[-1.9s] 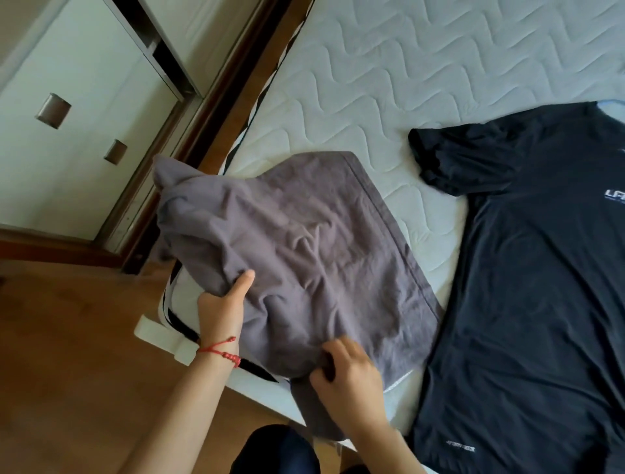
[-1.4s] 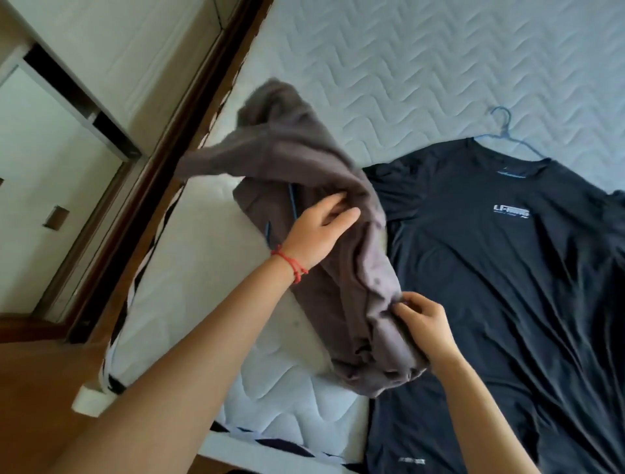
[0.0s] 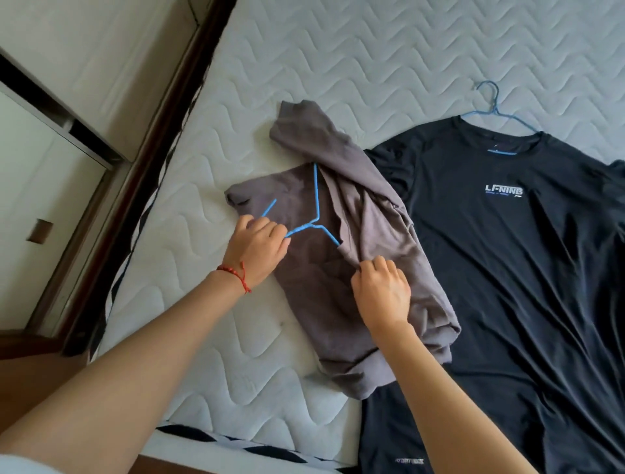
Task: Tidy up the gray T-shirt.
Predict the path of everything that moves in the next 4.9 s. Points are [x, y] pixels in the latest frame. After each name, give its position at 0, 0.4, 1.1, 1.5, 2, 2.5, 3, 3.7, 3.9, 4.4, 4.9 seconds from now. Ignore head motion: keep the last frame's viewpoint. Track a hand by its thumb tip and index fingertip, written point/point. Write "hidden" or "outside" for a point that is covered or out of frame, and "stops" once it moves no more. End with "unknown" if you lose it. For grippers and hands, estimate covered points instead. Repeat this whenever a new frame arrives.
gray cat-print T-shirt on blue hanger: [352, 254] [385, 298] hidden hidden hidden hidden hidden [252, 212] [271, 219] [272, 248] [270, 259]
left hand: [282, 238]/[273, 249] [209, 36]/[178, 60] unknown
right hand: [363, 293]/[365, 290] [413, 166]/[407, 167] unknown

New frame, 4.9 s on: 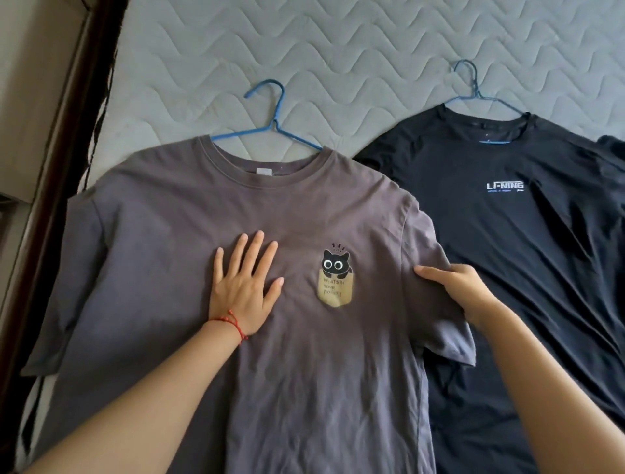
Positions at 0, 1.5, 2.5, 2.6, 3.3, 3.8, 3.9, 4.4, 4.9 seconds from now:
gray cat-print T-shirt on blue hanger: [254, 323] [266, 348] [260, 358] [260, 352] [264, 334] [266, 332] [267, 334] [278, 340] [278, 340]
left hand: [278, 278]/[270, 248] [376, 333]/[361, 296] [239, 372]/[232, 348] [173, 360]/[170, 337] [66, 313]/[52, 307] outside outside [134, 327]/[125, 298] [161, 407]/[144, 361]
right hand: [411, 268]/[416, 276] [504, 291]/[503, 293] [246, 333]/[263, 291] [202, 340]/[218, 299] [200, 343]/[213, 306] [200, 344]/[215, 306] [200, 344]/[216, 307] [199, 345]/[215, 308] [234, 383]/[248, 342]

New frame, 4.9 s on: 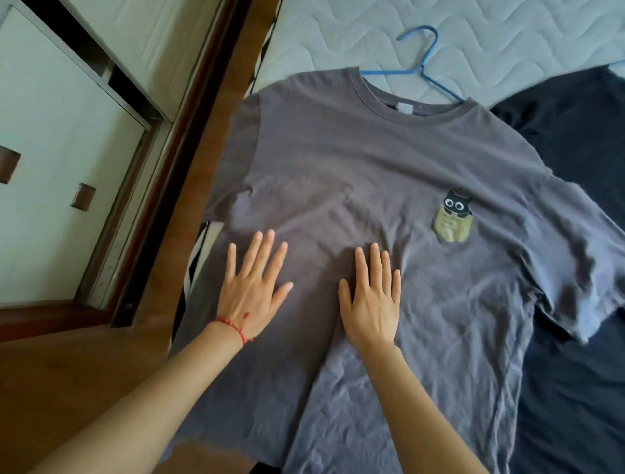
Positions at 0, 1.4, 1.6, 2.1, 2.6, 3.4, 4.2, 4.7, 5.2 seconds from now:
gray cat-print T-shirt on blue hanger: [366, 274] [355, 278] [356, 282] [365, 277] [365, 277] [372, 213] [392, 216] [406, 196] [401, 202]
black Li-Ning T-shirt on blue hanger: [581, 166] [581, 166] [581, 166] [581, 166] [581, 166] [581, 166] [581, 166] outside outside
left hand: [286, 279]/[277, 241] [182, 358]/[168, 365] [167, 364]/[161, 382] [270, 358]/[259, 329] [302, 273]/[287, 247] [418, 71]/[414, 85] [442, 77]/[453, 89] [437, 76]/[460, 89] [444, 73]/[457, 89]
right hand: [345, 278]/[360, 249] [511, 447]/[502, 447] [539, 454]/[529, 454] [412, 394]/[425, 363] [412, 288]/[423, 262] [454, 209]/[471, 189] [571, 145]/[571, 129] outside outside

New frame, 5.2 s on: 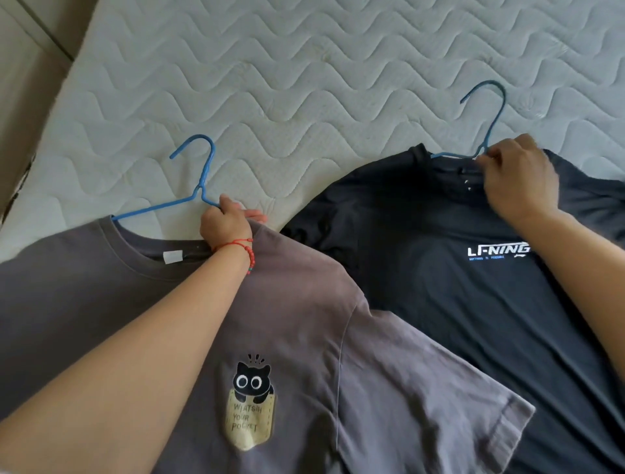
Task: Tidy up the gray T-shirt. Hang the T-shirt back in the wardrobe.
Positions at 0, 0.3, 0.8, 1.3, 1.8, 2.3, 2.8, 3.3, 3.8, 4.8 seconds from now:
gray cat-print T-shirt on blue hanger: [200, 371] [188, 404] outside hidden hidden hidden hidden hidden hidden hidden
black Li-Ning T-shirt on blue hanger: [493, 313] [498, 326] [506, 333] outside hidden hidden hidden hidden hidden hidden
left hand: [221, 196]/[248, 207] [209, 207]/[227, 213] outside unknown
right hand: [483, 153]/[492, 152] [508, 157]/[511, 161] unknown

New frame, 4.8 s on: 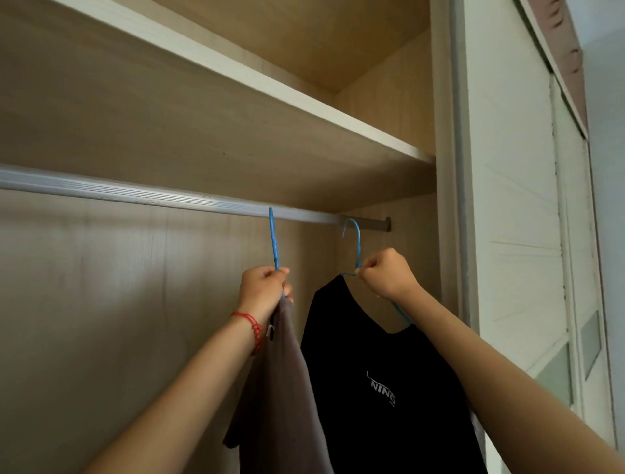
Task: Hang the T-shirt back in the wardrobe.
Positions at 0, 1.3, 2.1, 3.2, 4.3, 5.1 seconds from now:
gray cat-print T-shirt on blue hanger: [278, 401] [269, 350] [277, 357] [297, 351] [319, 414] [319, 414]
black Li-Ning T-shirt on blue hanger: [381, 401] [335, 333] [342, 350] [352, 341] [388, 380] [388, 380]
left hand: [284, 270]/[290, 275] [276, 249]/[283, 252] [278, 249]/[284, 259] [298, 254]/[304, 259] [260, 288]/[264, 287] outside
right hand: [359, 268]/[363, 280] [328, 234]/[329, 242] [345, 251]/[348, 256] [362, 255]/[363, 260] [346, 274]/[338, 268] outside

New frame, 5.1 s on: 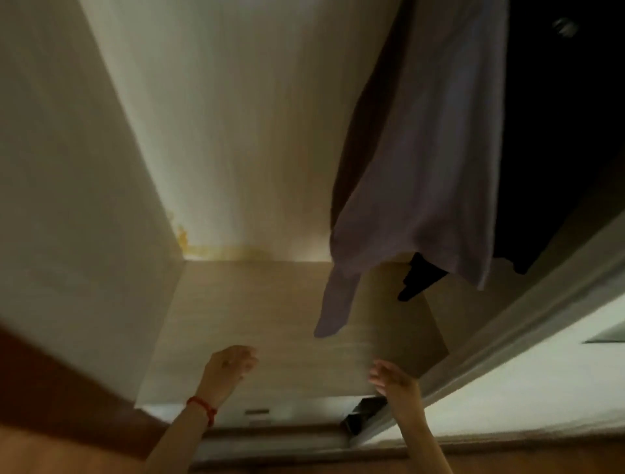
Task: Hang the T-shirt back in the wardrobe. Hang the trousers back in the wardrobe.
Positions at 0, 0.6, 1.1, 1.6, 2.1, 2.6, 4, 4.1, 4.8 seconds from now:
left hand: [249, 351]/[257, 353] outside outside outside outside unknown
right hand: [377, 371]/[370, 364] [229, 446]/[228, 459] outside outside outside unknown

